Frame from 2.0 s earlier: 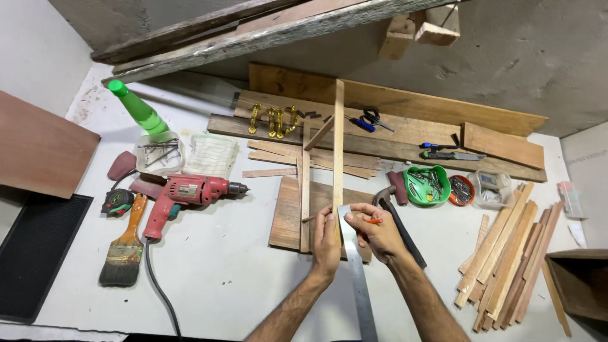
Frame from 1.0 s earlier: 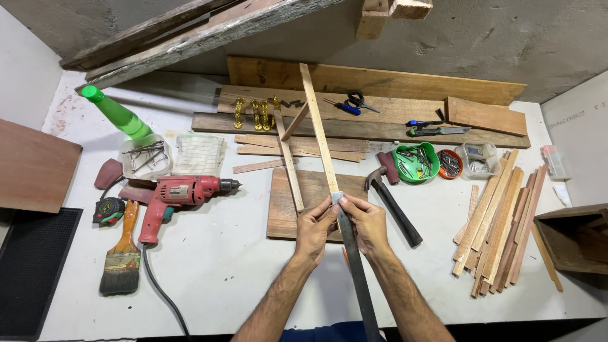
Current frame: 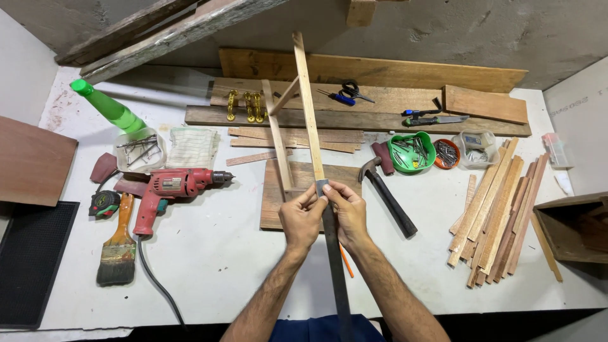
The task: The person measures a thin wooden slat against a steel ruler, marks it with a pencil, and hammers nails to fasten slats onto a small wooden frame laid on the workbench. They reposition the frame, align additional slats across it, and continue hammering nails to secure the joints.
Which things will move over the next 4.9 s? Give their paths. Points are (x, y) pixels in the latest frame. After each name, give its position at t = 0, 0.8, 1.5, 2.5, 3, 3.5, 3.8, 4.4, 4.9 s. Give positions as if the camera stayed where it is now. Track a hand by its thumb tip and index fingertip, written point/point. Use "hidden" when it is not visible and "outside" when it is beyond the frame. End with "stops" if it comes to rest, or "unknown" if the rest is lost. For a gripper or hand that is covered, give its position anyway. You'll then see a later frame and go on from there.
small wooden slat frame: (296, 133) (313, 153) (323, 134) (315, 110) (297, 104) (289, 102) stops
steel ruler: (334, 258) (336, 261) (337, 263) (337, 222) (321, 212) (313, 209) (314, 209) (312, 215) (313, 214)
orange pencil: (346, 260) (352, 239) (367, 190) (358, 157) (332, 139) (319, 137) (319, 136) (321, 115) (307, 129)
left hand: (324, 196)/(315, 180) (333, 216)/(328, 203) (344, 205)/(337, 185) (335, 176)/(329, 160) (317, 163)/(313, 149) (307, 158)/(304, 146) (308, 157)/(305, 146) (304, 162)/(302, 152) (304, 160)/(303, 153)
right hand: (328, 188)/(326, 184) (337, 222)/(344, 222) (349, 176)/(351, 186) (336, 155)/(328, 158) (318, 144)/(311, 147) (311, 141)/(304, 144) (312, 142)/(305, 144) (329, 130)/(320, 120) (321, 142)/(309, 136)

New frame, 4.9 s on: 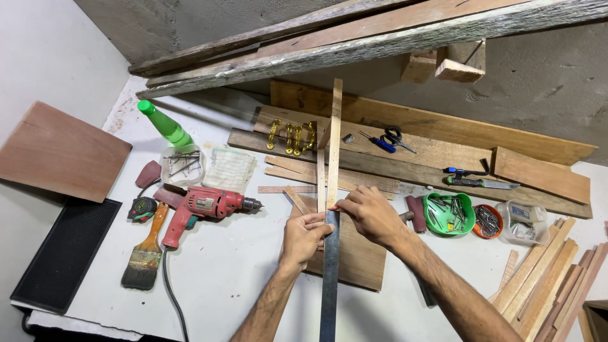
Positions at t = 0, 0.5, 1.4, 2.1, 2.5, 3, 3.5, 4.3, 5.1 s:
small wooden slat frame: (329, 169) (329, 171) (338, 172) (337, 173) (341, 170) (342, 165) (348, 161) (372, 177) (365, 181)
steel ruler: (330, 281) (330, 283) (337, 282) (360, 233) (364, 211) (364, 200) (375, 195) stops
orange pencil: (336, 207) (339, 209) (357, 215) (416, 202) (402, 167) (386, 168) (396, 182) stops
left hand: (331, 226)/(331, 216) (332, 227)/(331, 215) (343, 228)/(342, 214) (340, 223)/(334, 210) (343, 219)/(337, 208) (344, 213)/(339, 201) (351, 210)/(345, 199) (409, 227)/(403, 209) (435, 241)/(434, 230)
right hand: (349, 213)/(339, 205) (355, 211)/(343, 204) (347, 217)/(342, 219) (408, 191)/(407, 197) (393, 160)/(391, 165) (383, 171)/(386, 164) (367, 179)/(363, 175) (404, 204)/(401, 192) (443, 227)/(441, 223)

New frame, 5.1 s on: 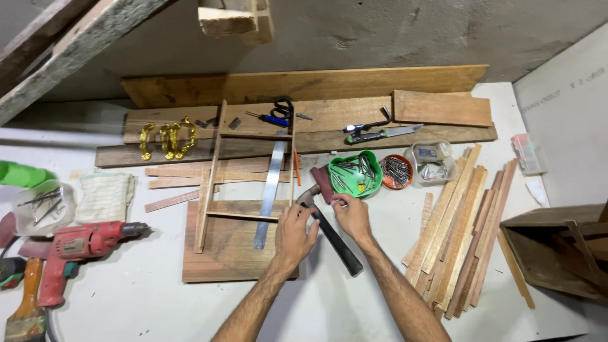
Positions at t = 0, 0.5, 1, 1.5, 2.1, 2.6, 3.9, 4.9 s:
small wooden slat frame: (252, 176) (252, 176) (252, 176) (252, 176) (252, 176) (231, 174) (212, 187) (189, 189)
black-handled claw hammer: (330, 231) (330, 231) (330, 231) (330, 231) (319, 230) (315, 231) (249, 242) (222, 244)
left hand: (317, 222)/(313, 211) (379, 196)/(379, 190) (387, 178)/(387, 173) (381, 173)/(380, 165) (275, 215)/(279, 215) (262, 227)/(262, 231) (204, 241)/(195, 252) (172, 245)/(162, 257)
right hand: (334, 201)/(333, 197) (400, 183)/(399, 178) (399, 180)/(393, 174) (384, 171)/(382, 166) (301, 225)/(315, 214) (293, 213)/(302, 209) (224, 230)/(238, 221) (190, 235)/(202, 230)

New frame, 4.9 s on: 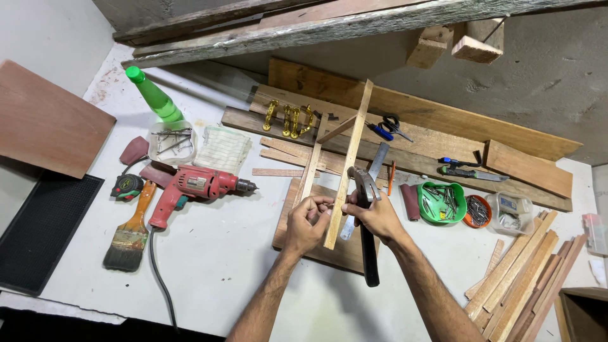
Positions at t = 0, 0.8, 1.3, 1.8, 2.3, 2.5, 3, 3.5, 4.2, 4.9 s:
small wooden slat frame: (333, 168) (327, 168) (329, 166) (341, 162) (347, 161) (332, 160) (285, 168) (268, 199) (273, 204) (269, 207)
black-handled claw hammer: (366, 223) (359, 222) (362, 222) (390, 213) (394, 227) (396, 222) (388, 205) (366, 194) (374, 232) (348, 211)
left hand: (328, 210)/(317, 218) (328, 213)/(311, 220) (328, 211)/(310, 219) (348, 206)/(331, 217) (352, 206)/(339, 202) (358, 201)/(367, 177) (345, 203)/(335, 181) (330, 211)/(315, 196) (332, 192)/(315, 187) (330, 186)/(317, 180)
right hand: (343, 207)/(351, 206) (338, 203)/(348, 201) (338, 202)/(350, 200) (358, 199)/(360, 189) (368, 200)/(375, 188) (367, 211)/(371, 191) (368, 213)/(362, 198) (346, 201)/(345, 192) (353, 204)/(367, 200) (329, 189)/(347, 193)

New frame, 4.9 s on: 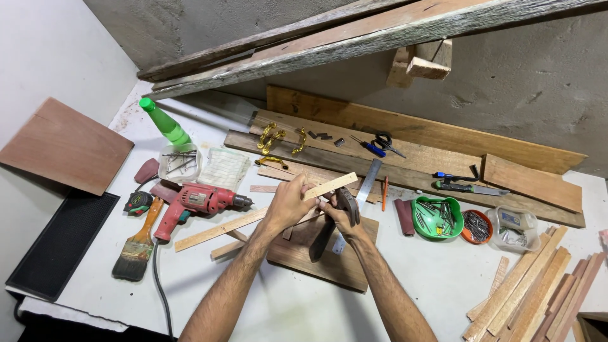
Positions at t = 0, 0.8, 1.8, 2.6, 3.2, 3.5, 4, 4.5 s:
black-handled claw hammer: (333, 221) (358, 227) (369, 226) (369, 225) (374, 222) stops
left hand: (317, 199)/(305, 193) (322, 203)/(304, 200) (323, 207)/(310, 202) (324, 205)/(310, 202) (309, 180)/(307, 189) (326, 191)/(329, 187) (328, 192)/(327, 188) (328, 196)/(327, 193)
right hand: (319, 203)/(336, 206) (339, 204)/(340, 201) (354, 196)/(369, 195) (353, 195)/(369, 195) (355, 196)/(371, 195) (355, 197)/(370, 197) (352, 198)/(366, 198) (352, 199)/(365, 200)

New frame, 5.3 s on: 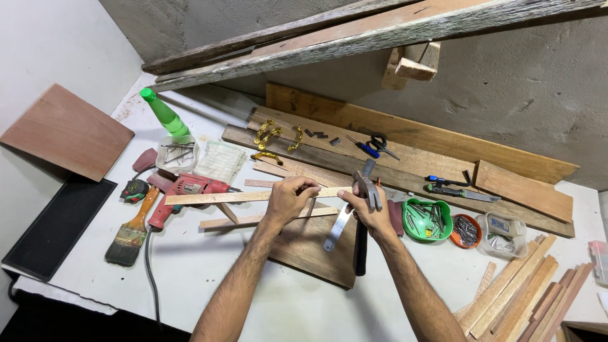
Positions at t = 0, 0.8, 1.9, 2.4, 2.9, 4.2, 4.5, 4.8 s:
black-handled claw hammer: (363, 217) (378, 216) (368, 210) (369, 211) (367, 208) (366, 213) (366, 209) (348, 211)
left hand: (317, 188)/(316, 186) (318, 192)/(308, 186) (322, 195)/(307, 196) (322, 196)/(308, 196) (321, 197)/(316, 182) (319, 195)/(312, 195) stops
right hand: (340, 194)/(353, 196) (353, 180)/(355, 183) (335, 194)/(342, 191) (335, 195)/(341, 189) (333, 195)/(345, 181) (337, 198)/(348, 205) (335, 189)/(344, 184) (317, 190)/(327, 191)

